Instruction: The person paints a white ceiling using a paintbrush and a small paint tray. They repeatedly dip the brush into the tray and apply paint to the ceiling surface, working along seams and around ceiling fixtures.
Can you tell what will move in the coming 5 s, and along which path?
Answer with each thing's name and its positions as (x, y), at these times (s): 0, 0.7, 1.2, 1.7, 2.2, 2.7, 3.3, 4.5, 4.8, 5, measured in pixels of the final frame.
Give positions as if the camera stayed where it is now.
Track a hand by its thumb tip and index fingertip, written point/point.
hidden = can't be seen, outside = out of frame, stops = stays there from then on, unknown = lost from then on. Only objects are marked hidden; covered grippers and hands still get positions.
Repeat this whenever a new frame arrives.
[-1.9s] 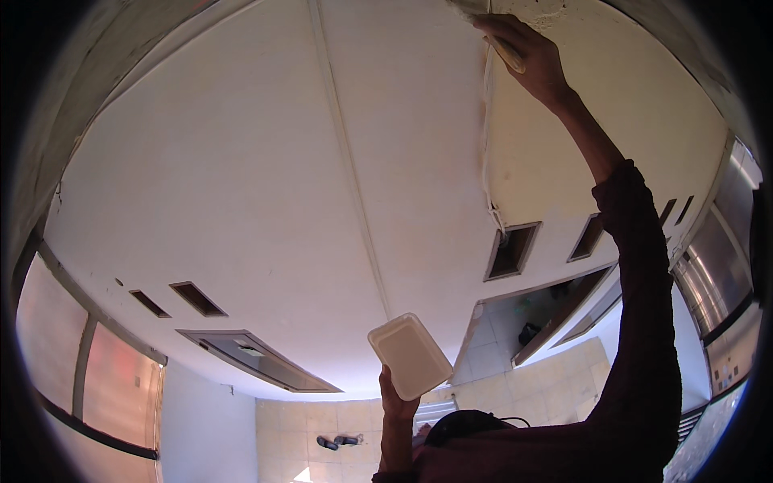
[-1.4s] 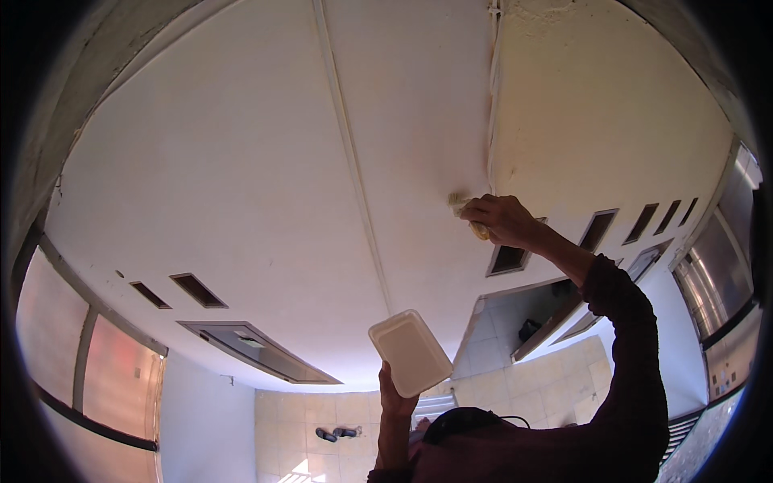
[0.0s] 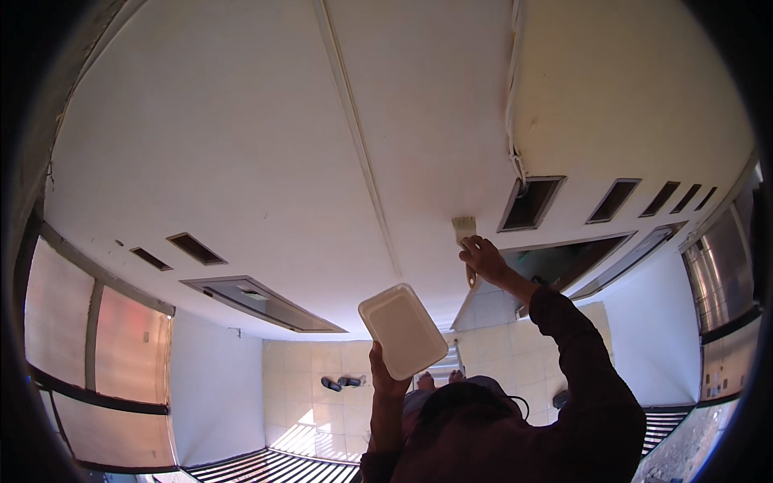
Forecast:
paintbrush with yellow handle: (467, 244) (479, 216) (474, 209) (490, 219) (472, 300) (455, 287) (458, 322) (469, 213) (434, 223) (438, 222)
white rectangular paint tray: (402, 331) (403, 328) (403, 328) (405, 325) (400, 349) (397, 348) (398, 351) (415, 273) stops
left hand: (371, 341)/(391, 323) (371, 340)/(391, 321) (371, 340)/(394, 322) (376, 340)/(398, 322) (377, 358)/(393, 338) (370, 361)/(391, 345) (379, 362)/(393, 352) (377, 281)/(409, 260) (381, 275)/(411, 253) (382, 275)/(412, 255)
right hand: (469, 260)/(466, 254) (479, 235)/(478, 230) (480, 225)/(473, 217) (499, 225)/(497, 212) (484, 297)/(478, 299) (465, 285)/(458, 281) (467, 315)/(460, 315) (461, 217)/(461, 209) (426, 231)/(432, 221) (428, 232)/(434, 224)

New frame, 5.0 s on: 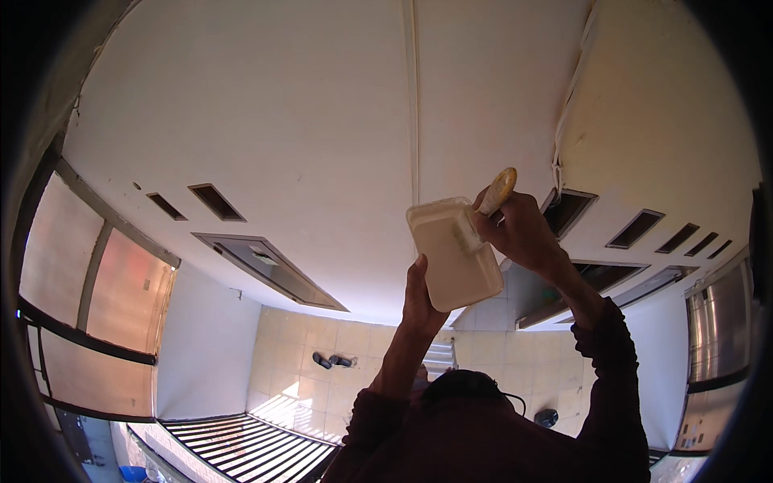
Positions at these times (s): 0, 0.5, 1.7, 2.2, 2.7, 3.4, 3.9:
paintbrush with yellow handle: (486, 211) (485, 230) (479, 303) (446, 324) stops
white rectangular paint tray: (453, 255) (466, 266) (457, 272) (431, 292) stops
left hand: (420, 254)/(450, 240) (431, 263)/(459, 251) (424, 273)/(452, 261) (397, 294)/(425, 278) (418, 304)/(429, 282) (393, 296)/(417, 279) (399, 297)/(418, 281)
right hand: (476, 219)/(480, 213) (477, 238)/(481, 230) (502, 284)/(490, 261) unknown

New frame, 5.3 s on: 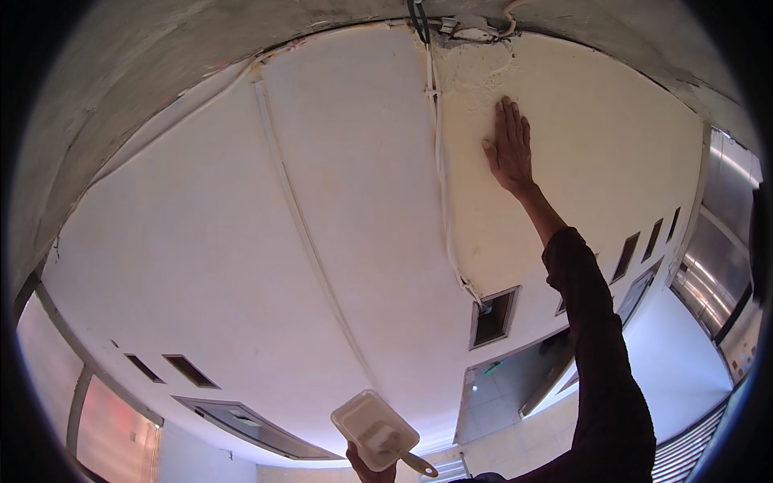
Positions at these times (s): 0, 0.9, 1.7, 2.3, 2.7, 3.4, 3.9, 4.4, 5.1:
paintbrush with yellow handle: (399, 450) (419, 437) (396, 352) (397, 371) (409, 352) (496, 232) (476, 69) (477, 73) (492, 65)
white rectangular paint tray: (374, 430) (400, 409) (405, 400) (402, 400) (400, 399) (393, 415) (392, 422) (390, 425) (385, 431)
left hand: (358, 442)/(366, 422) (369, 420)/(394, 401) (368, 404)/(398, 387) (366, 404)/(396, 389) (364, 402)/(394, 386) (395, 424)/(390, 406) (397, 436)/(391, 417) (369, 436)/(385, 422) (359, 441)/(375, 427)
right hand: (490, 131)/(507, 101) (438, 449)/(408, 445) (393, 358)/(397, 350) (402, 381)/(389, 368) (413, 357)/(413, 344) (526, 238)/(513, 227) (480, 88)/(474, 67) (483, 93)/(476, 74) (511, 73)/(503, 62)

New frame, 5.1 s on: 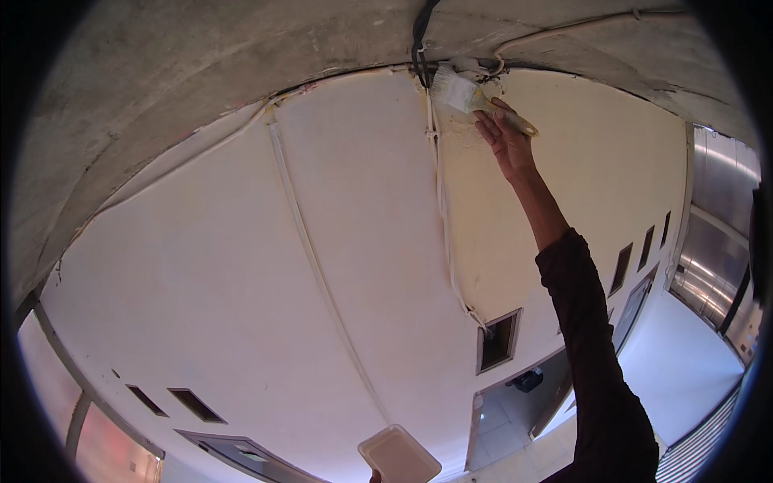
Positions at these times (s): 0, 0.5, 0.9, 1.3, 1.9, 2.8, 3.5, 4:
paintbrush with yellow handle: (482, 104) (476, 97) (479, 90) (485, 94) (421, 133) (395, 114) (486, 128) (491, 135)
right hand: (500, 110)/(491, 99) (488, 98)/(482, 87) (485, 86)/(479, 79) (495, 91)/(489, 85) (427, 149)/(421, 140) (398, 130)/(389, 121) (495, 132)/(490, 122) (500, 138)/(494, 129)

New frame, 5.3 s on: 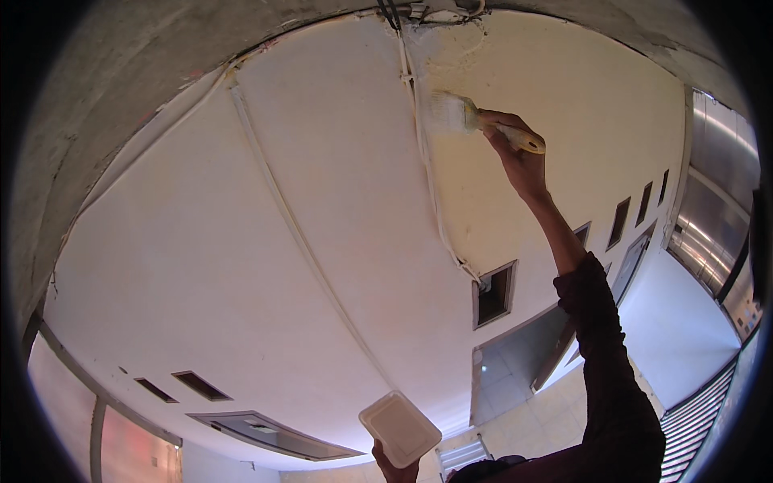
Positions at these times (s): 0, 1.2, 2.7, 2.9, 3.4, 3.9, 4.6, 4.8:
paintbrush with yellow handle: (482, 121) (461, 126) (471, 228) (473, 250) (482, 270) (480, 222) (485, 248) (472, 196)
left hand: (377, 438)/(390, 423) (410, 437)/(396, 421) (382, 435)/(397, 419) (385, 433)/(398, 418) (382, 437)/(399, 420) (380, 441)/(396, 423) (386, 439)/(398, 421) (379, 440)/(395, 421)
right hand: (489, 128)/(485, 117) (468, 141)/(458, 125) (482, 248)/(471, 237) (482, 269)/(471, 257) (490, 287)/(479, 276) (485, 232)/(481, 219) (493, 255)/(487, 246) (477, 203)/(472, 194)

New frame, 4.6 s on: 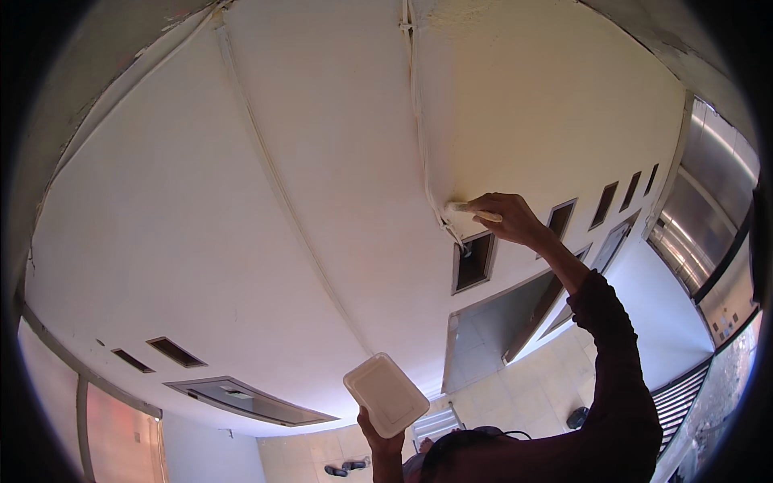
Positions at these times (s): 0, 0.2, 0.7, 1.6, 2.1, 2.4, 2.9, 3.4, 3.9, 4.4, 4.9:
paintbrush with yellow handle: (471, 210) (463, 154) (454, 10) (454, 1) (462, 123) (459, 210) (473, 244) (417, 314) (435, 294) (447, 292) (503, 33)
white rectangular paint tray: (386, 395) (382, 395) (380, 394) (384, 393) (389, 389) (389, 391) (395, 377) (413, 351) (411, 349) (395, 353) (387, 371)
left hand: (362, 406)/(374, 388) (355, 407)/(371, 388) (353, 408)/(370, 386) (356, 405)/(374, 384) (359, 399)/(377, 380) (361, 401)/(376, 383) (365, 388)/(382, 369) (382, 360)/(407, 342) (381, 359)/(403, 339) (363, 362)/(388, 343) (364, 382)/(376, 363)
right hand: (479, 218)/(473, 208) (467, 161)/(462, 152) (450, 8)/(449, 1) (458, 8)/outside (473, 142)/(461, 125) (470, 227)/(459, 214) (480, 242)/(477, 234) (414, 319)/(420, 306) (441, 271)/(441, 276) (469, 277)/(458, 283) (506, 36)/(508, 28)

